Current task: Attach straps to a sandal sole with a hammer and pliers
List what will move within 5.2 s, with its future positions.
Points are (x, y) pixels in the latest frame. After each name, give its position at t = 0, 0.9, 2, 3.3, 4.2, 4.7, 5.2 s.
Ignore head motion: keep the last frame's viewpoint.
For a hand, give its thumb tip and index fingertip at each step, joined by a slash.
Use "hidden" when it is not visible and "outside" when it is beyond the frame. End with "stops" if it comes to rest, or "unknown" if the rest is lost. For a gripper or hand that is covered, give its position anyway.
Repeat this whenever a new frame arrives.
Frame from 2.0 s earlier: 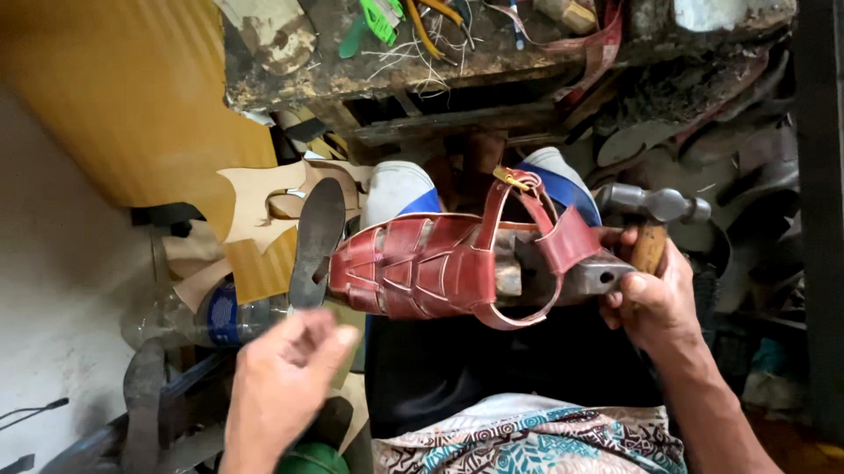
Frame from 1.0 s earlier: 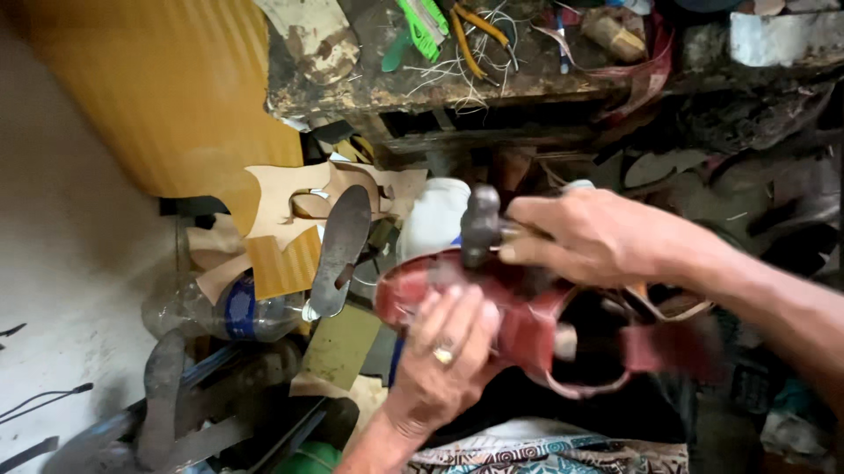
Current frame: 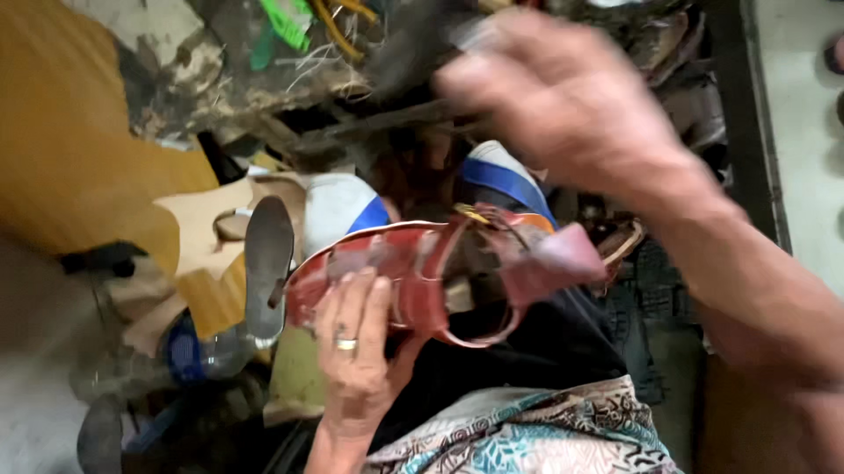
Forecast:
red leather sandal on a shoe last: (422, 280) (440, 241) (432, 263) (440, 265) (399, 241) (375, 255) (341, 258)
ball-peen hammer with wooden handle: (442, 55) (797, 206) (619, 144) (623, 147) (667, 105) (302, 55) (228, 45)
left hand: (433, 331)/(384, 288) (435, 290)/(370, 245) (324, 342)/(296, 274) (323, 323)/(302, 301) (285, 260)/(288, 220) (257, 290)/(261, 247) (202, 283)/(234, 240)
right hand: (439, 118)/(451, 125) (783, 213)/(736, 249) (565, 188)/(595, 158) (571, 196)/(589, 165) (649, 132)/(644, 131) (302, 83)/(290, 34) (269, 61)/(243, 9)

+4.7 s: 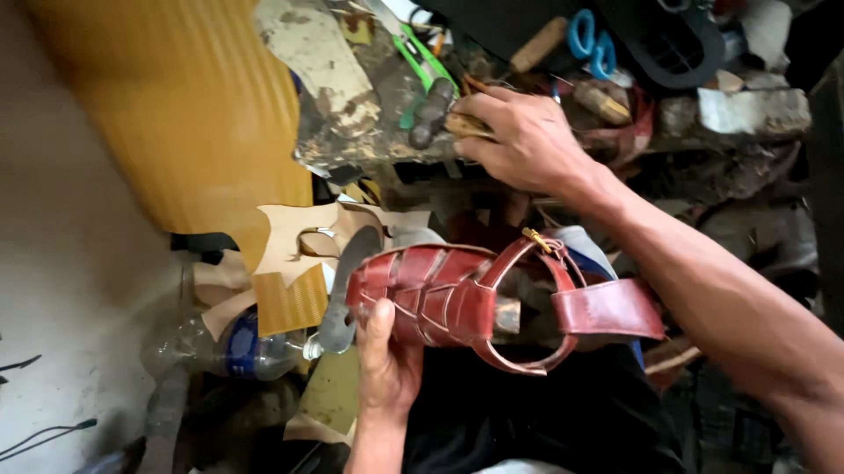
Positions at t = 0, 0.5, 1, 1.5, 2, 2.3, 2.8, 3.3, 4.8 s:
red leather sandal on a shoe last: (485, 298) (457, 293) (497, 299) (501, 348) (535, 375) (543, 361) (541, 357) (560, 367) (602, 391)
ball-peen hammer with wooden handle: (455, 122) (396, 105) (411, 112) stops
left hand: (385, 303)/(388, 268) (348, 287)/(368, 257) (370, 318)/(401, 292) (386, 404)/(380, 355) (544, 465)/(513, 374) (581, 421)/(565, 364) (585, 433)/(574, 370) (601, 397)/(586, 363) (698, 408)/(719, 340)
right hand: (457, 145)/(457, 108) (429, 123)/(423, 83) (620, 289)/(637, 227) (631, 367)/(658, 283) (686, 390)/(679, 313) (727, 362)/(750, 344) (685, 342)/(694, 332) (671, 353)/(671, 337) (734, 342)/(751, 325)

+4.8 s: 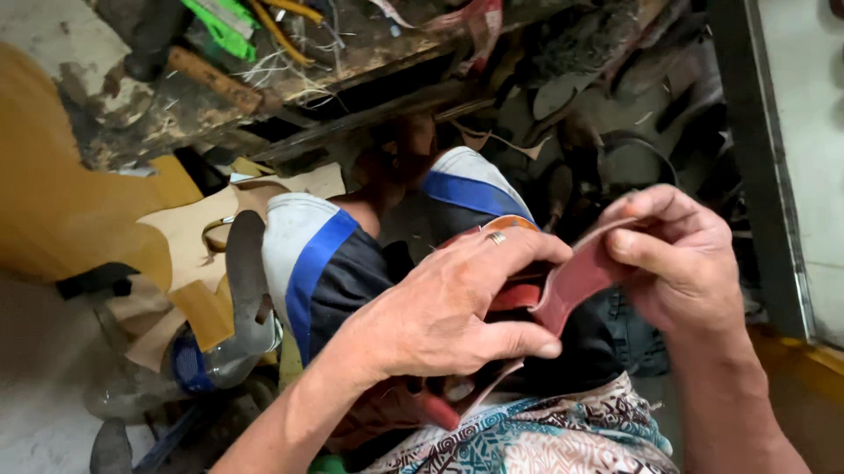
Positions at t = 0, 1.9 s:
red leather sandal on a shoe last: (481, 349) (530, 236)
right hand: (612, 244)/(627, 219) (531, 201)/(548, 175)

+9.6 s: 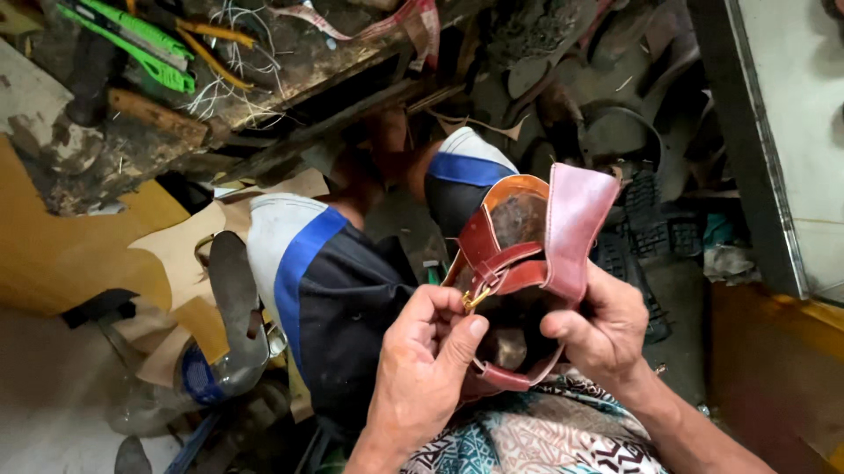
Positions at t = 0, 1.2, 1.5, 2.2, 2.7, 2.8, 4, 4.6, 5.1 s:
red leather sandal on a shoe last: (514, 290) (512, 287) (506, 282) (479, 270) (393, 277) (385, 276) (401, 277) (405, 258) (414, 247)
left hand: (479, 319)/(470, 314) (518, 375)/(502, 327) (546, 371)/(500, 322) (502, 325)/(460, 278) (394, 334)/(377, 277) (400, 334)/(386, 281) (413, 332)/(404, 277) (386, 290)/(339, 224) (365, 253)/(367, 241)
right hand: (554, 322)/(541, 283) (558, 327)/(529, 279) (583, 184)/(586, 217) (565, 143)/(572, 166) (546, 227)/(544, 235) (545, 239)/(546, 212) (521, 294)/(514, 235) (469, 294)/(440, 192) (409, 168)/(367, 130)

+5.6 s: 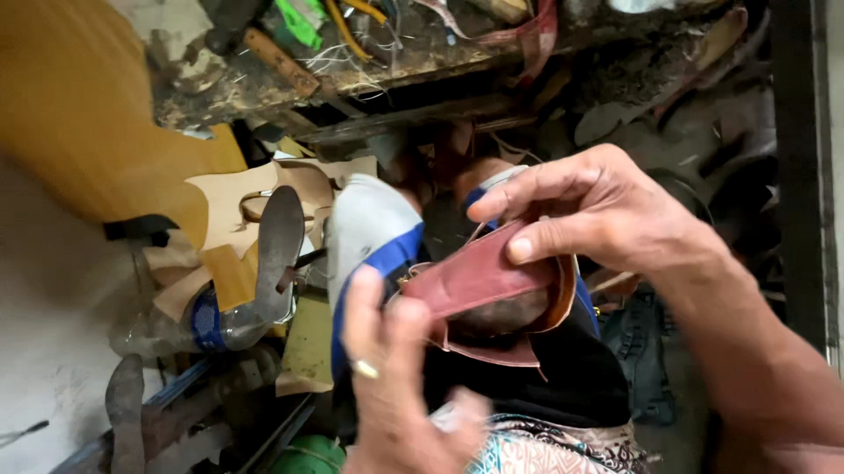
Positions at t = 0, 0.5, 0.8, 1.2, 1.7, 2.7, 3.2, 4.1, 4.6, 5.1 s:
red leather sandal on a shoe last: (485, 300) (471, 261) (471, 279) (472, 282) (452, 259) (508, 306) (511, 301) (509, 326) (451, 268) (451, 258)
left hand: (456, 363)/(398, 293) (503, 301)/(390, 193) (465, 309)/(406, 164) (464, 278)/(461, 227) (440, 241)/(440, 235) (667, 389)/(661, 254) (523, 365)/(481, 255) (362, 332)/(353, 280) (274, 228)/(324, 212) (260, 238)/(316, 217)
right hand: (513, 246)/(481, 205) (497, 211)/(463, 174) (482, 205)/(448, 170) (503, 190)/(465, 154) (485, 181)/(448, 142) (717, 327)/(643, 233) (635, 335)/(622, 236) (642, 374)/(662, 266) (544, 327)/(554, 217) (557, 311)/(550, 220)

